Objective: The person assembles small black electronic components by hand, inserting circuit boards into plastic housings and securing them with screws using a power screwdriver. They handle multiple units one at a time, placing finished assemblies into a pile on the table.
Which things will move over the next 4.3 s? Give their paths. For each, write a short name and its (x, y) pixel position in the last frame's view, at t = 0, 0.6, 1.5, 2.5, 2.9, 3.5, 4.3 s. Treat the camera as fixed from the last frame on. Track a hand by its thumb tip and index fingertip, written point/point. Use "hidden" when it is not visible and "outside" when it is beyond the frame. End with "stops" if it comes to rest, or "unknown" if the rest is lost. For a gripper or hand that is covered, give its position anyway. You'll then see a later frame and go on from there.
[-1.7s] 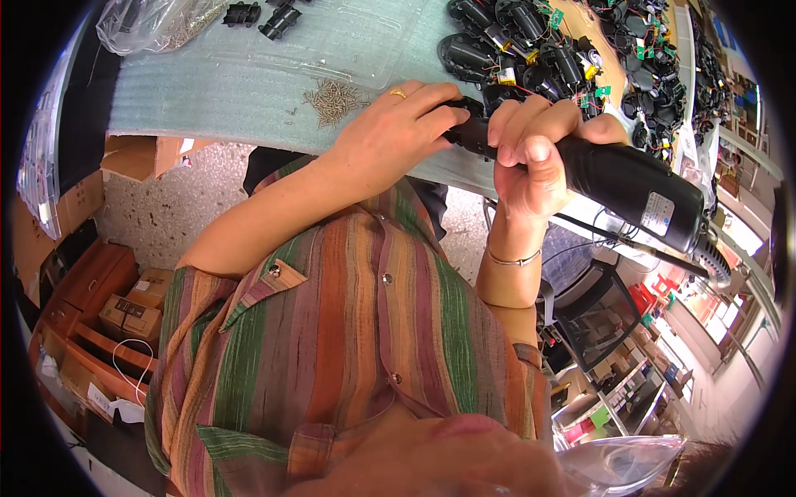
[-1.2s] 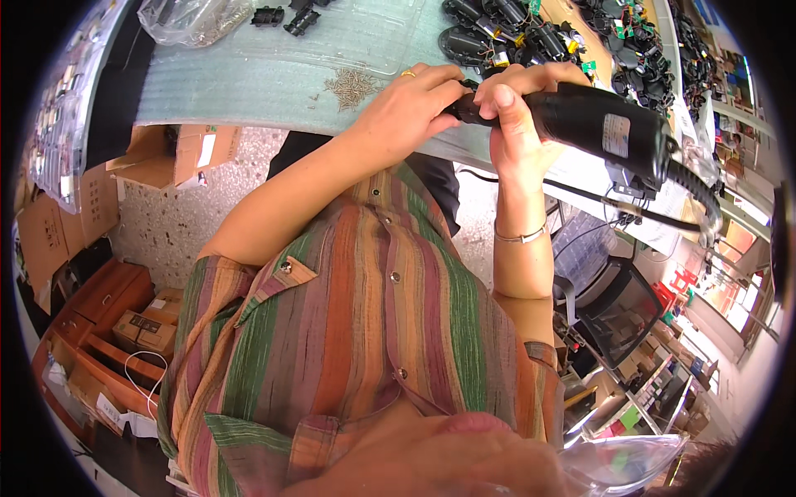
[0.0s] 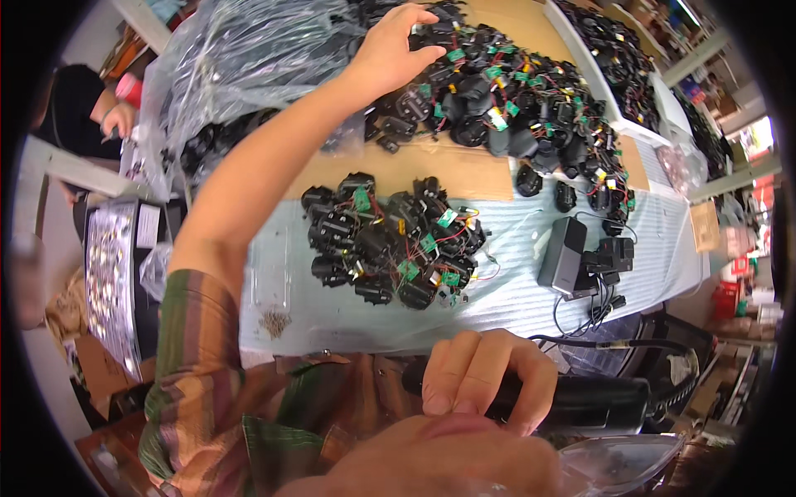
black electric screwdriver: (541, 398) (505, 436) (407, 405) (337, 337) (296, 322) (280, 339) (286, 333)
black plastic housing with circuit board: hidden hidden (387, 241) (328, 325) stops
left hand: (440, 48)/(432, 18) (385, 466)/(427, 466) (376, 258)/(394, 225) (328, 362)/(321, 352) (300, 343)/(290, 336) (293, 325)/(284, 318) (297, 324)/(287, 320)
right hand: (543, 427)/(516, 436) (494, 463)/(523, 458) (401, 423)/(409, 394) (318, 336)/(340, 275) (274, 316)/(291, 272) (265, 335)/(277, 285) (269, 330)/(283, 279)

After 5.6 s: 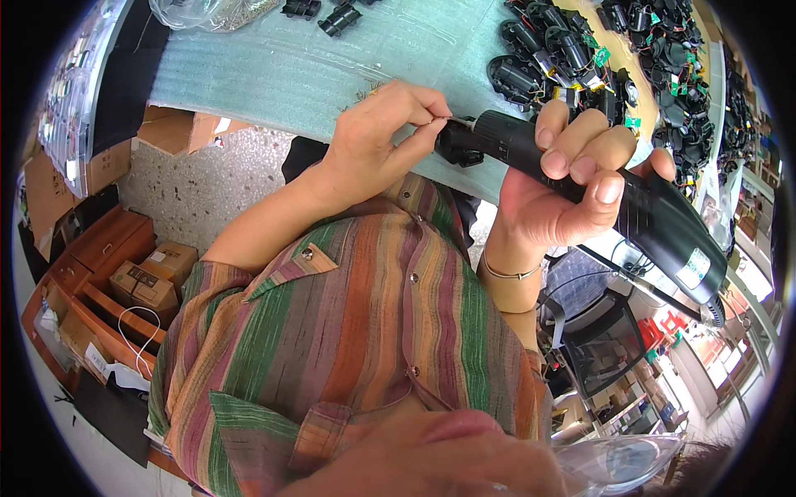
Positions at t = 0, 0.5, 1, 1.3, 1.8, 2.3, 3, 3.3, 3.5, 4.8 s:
black electric screwdriver: (603, 196) (607, 200) (620, 190) (612, 170) (597, 161) (598, 172) (624, 261) (625, 261) (619, 259) (601, 223)
left hand: (435, 125)/(426, 123) (437, 134)/(431, 132) (442, 146)/(434, 150) (439, 169)/(437, 164) (440, 175)/(441, 165) (450, 158)/(448, 153) (461, 129)/(486, 146) (464, 134)/(489, 150) (463, 135)/(487, 153) (446, 177)/(466, 144)
right hand: (613, 186)/(681, 151) (612, 204)/(683, 148) (610, 183)/(674, 129) (580, 150)/(639, 106) (540, 132)/(596, 116) (531, 137)/(596, 106) (637, 276)/(707, 249) (636, 275)/(705, 251) (633, 273)/(704, 250) (583, 208)/(650, 166)

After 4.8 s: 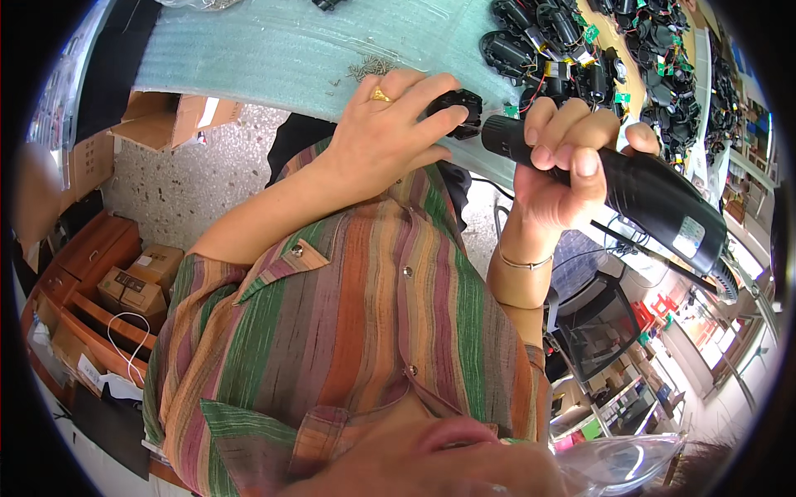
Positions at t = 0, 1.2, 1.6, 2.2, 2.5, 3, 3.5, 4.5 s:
black electric screwdriver: (609, 178) (564, 172) (659, 244) (662, 222) (665, 228) (657, 233) (649, 252) (557, 123)
black plastic housing with circuit board: (455, 112) (459, 110) (491, 96) hidden (698, 19) hidden hidden hidden
black plastic housing with circuit board: hidden hidden hidden hidden hidden (545, 21) (555, 25) (448, 120)
left hand: (440, 151)/(461, 115) (446, 138)/(456, 111) (479, 119)/(488, 75) unknown
right hand: (591, 162)/(650, 121) (497, 127)/(553, 116) (673, 237)/(694, 228) (646, 203)/(665, 192) (651, 207)/(667, 201) (640, 217)/(660, 207) (635, 239)/(664, 221) (509, 88)/(579, 57)

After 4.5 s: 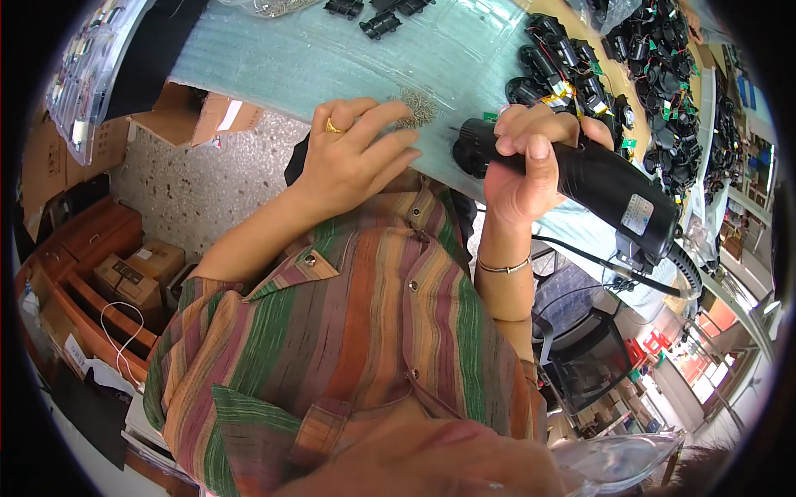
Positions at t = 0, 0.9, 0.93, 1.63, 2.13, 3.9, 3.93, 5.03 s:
black electric screwdriver: (575, 174) (603, 194) (603, 194) (611, 191) (623, 184) (564, 134) (564, 134) (600, 157)
left hand: (407, 155)/(412, 137) (440, 133)/(445, 122) (440, 132)/(445, 122) (457, 143)/(460, 131) (463, 179)/(475, 157) (448, 193)/(472, 173) (448, 193)/(472, 174) (439, 124)/(435, 115)
right hand: (539, 141)/(599, 116) (585, 177)/(646, 146) (588, 177)/(647, 146) (588, 178)/(650, 141) (596, 161)/(645, 130) (503, 106)/(564, 70) (501, 106)/(560, 69) (554, 125)/(611, 97)

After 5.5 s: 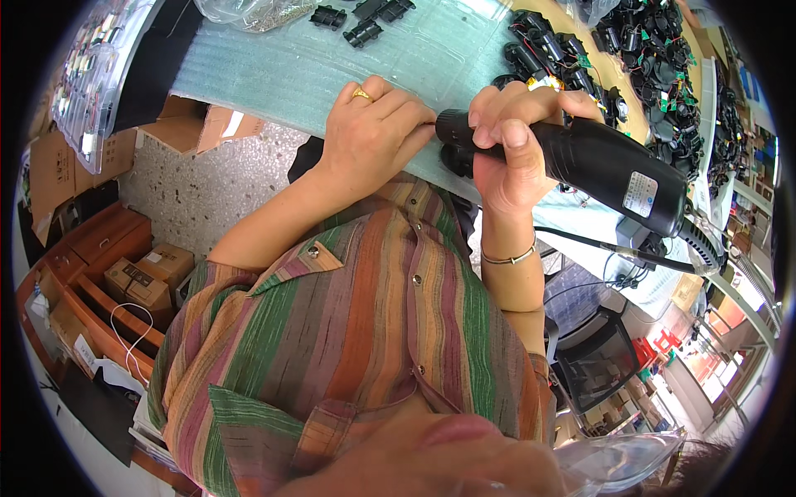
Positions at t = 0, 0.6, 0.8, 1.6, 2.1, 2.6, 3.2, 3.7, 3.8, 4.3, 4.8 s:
black electric screwdriver: (570, 154) (589, 176) (583, 170) (577, 167) (590, 179) (594, 200) (577, 199) (566, 215) (576, 220) (638, 371) (704, 313)
black plastic housing with circuit board: (458, 159) (458, 159) (458, 159) (458, 159) (458, 159) (467, 152) (467, 150) (472, 149) (475, 146) (642, 16) hidden
left hand: (427, 129)/(425, 122) (436, 135)/(439, 122) (432, 132)/(440, 115) (434, 135)/(455, 100) (449, 152)/(468, 124) (449, 177)/(467, 149) (449, 175)/(465, 150) (454, 174)/(466, 149) (458, 174)/(467, 149) (611, 4)/outside unknown
right hand: (502, 126)/(573, 91) (565, 152)/(617, 119) (554, 146)/(612, 116) (531, 139)/(595, 105) (569, 164)/(618, 125) (557, 181)/(613, 144) (532, 176)/(587, 152) (505, 176)/(557, 172) (532, 196)/(583, 181) (613, 409)/(626, 407) (684, 348)/(700, 342)

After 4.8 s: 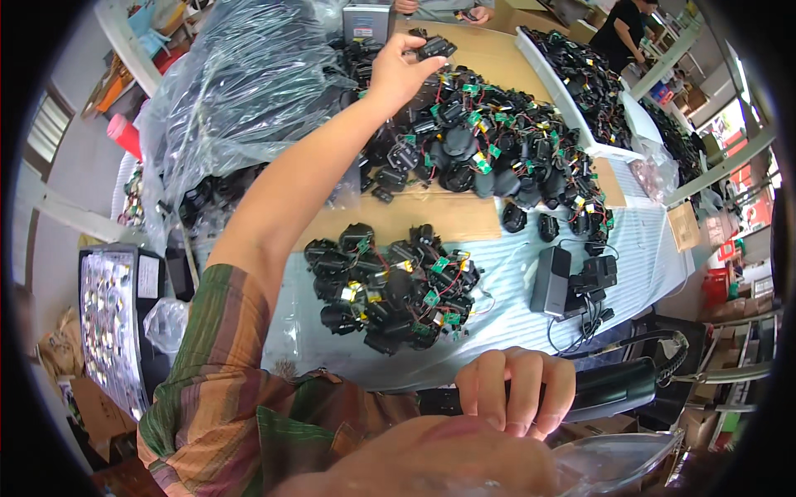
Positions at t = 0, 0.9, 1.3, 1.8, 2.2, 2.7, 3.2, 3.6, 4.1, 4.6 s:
black electric screwdriver: (547, 393) (507, 406) (488, 428) (418, 404) (316, 379) (306, 374) (324, 377) (323, 385) (333, 384) (335, 383)
black plastic housing with circuit board: hidden (337, 268) (329, 274) (338, 370) stops
left hand: (442, 64)/(424, 45) (332, 279)/(337, 254) (327, 282)/(324, 262) (333, 386)/(330, 382) (323, 400)/(320, 397) (304, 379)/(289, 367) (305, 370)/(297, 364) (308, 370)/(301, 365) (311, 370)/(307, 365) (313, 370)/(309, 364)
right hand: (524, 447)/(548, 430) (479, 434)/(496, 417) (471, 453)/(489, 428) (415, 416)/(420, 364) (293, 382)/(298, 338) (286, 371)/(289, 336) (306, 372)/(316, 331) (303, 383)/(318, 340) (312, 383)/(328, 339) (316, 383)/(330, 338)

